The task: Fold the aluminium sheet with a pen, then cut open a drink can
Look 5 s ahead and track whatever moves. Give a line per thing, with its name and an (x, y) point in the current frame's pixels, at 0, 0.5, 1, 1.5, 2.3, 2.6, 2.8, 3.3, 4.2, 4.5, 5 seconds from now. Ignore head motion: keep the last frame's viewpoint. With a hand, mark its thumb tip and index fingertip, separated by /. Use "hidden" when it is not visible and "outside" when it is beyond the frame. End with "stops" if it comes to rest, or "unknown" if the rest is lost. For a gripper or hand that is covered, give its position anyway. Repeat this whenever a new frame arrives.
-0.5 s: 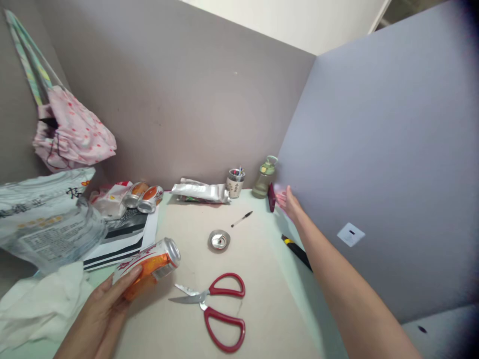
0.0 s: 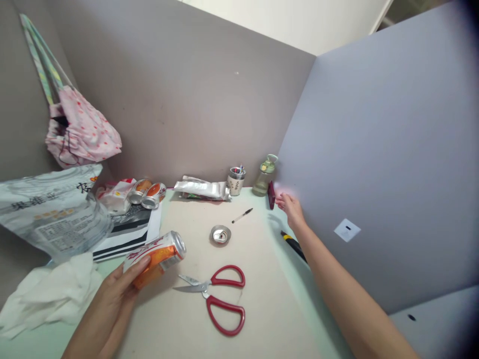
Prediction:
orange and white drink can: (155, 258) (154, 259) (156, 261) (155, 260) (134, 256) (140, 255) (141, 256) (164, 268) (169, 269) (167, 268) (167, 265)
red-handled scissors: (216, 295) (216, 295) (216, 295) (216, 295) (227, 275) (223, 299) (217, 300) (218, 297) stops
left hand: (151, 253)/(155, 247) (150, 254)/(155, 247) (153, 254)/(157, 247) (152, 255)/(157, 247) (134, 249)/(136, 244) (142, 255)/(144, 245) (144, 258)/(148, 246) (163, 274)/(170, 260) (170, 278)/(177, 262) stops
right hand: (279, 193)/(278, 192) (270, 198)/(269, 196) (247, 218)/(251, 229) (229, 288)/(231, 278) (230, 291)/(218, 265) (228, 315)/(200, 297) (222, 313)/(193, 304) (218, 297)/(192, 300) (210, 291)/(193, 291) (205, 286)/(196, 293) (203, 286)/(202, 293)

